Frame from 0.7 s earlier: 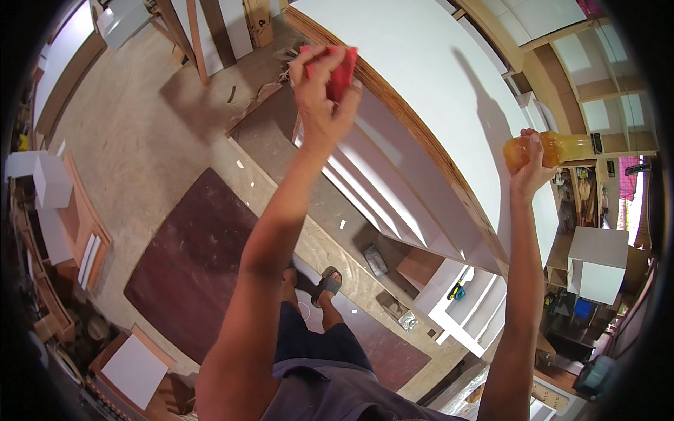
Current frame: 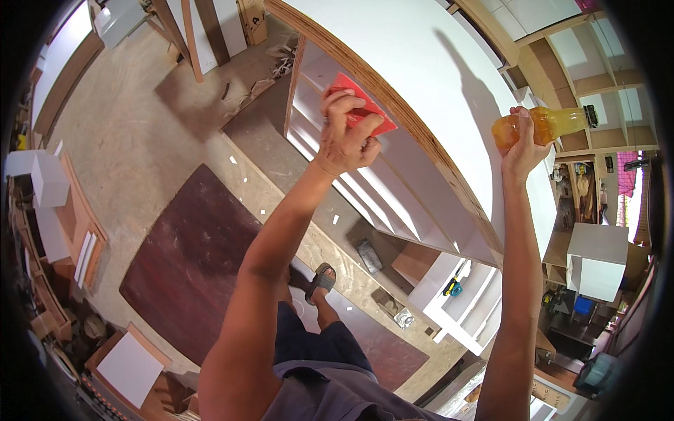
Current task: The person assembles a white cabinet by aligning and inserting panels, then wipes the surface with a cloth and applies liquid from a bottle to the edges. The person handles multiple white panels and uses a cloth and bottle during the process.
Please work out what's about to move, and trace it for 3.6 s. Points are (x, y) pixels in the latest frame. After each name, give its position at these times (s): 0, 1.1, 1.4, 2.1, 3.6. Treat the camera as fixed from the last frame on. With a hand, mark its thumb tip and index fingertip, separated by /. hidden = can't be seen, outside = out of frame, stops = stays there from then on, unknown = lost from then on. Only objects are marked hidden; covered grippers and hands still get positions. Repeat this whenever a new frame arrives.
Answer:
red plastic spreader: (361, 105) (365, 101) (417, 172) (325, 275) (427, 277)
glass bottle of amber glue: (542, 125) (539, 122) (536, 118) (529, 113) (512, 248)
left hand: (371, 132)/(383, 120) (386, 115)/(378, 82) (421, 195)/(440, 176) (289, 275)/(321, 251) (429, 290)/(436, 241)
right hand: (522, 110)/(535, 110) (518, 106)/(535, 106) (516, 103)/(534, 101) (503, 134)/(517, 112) (520, 267)/(544, 244)

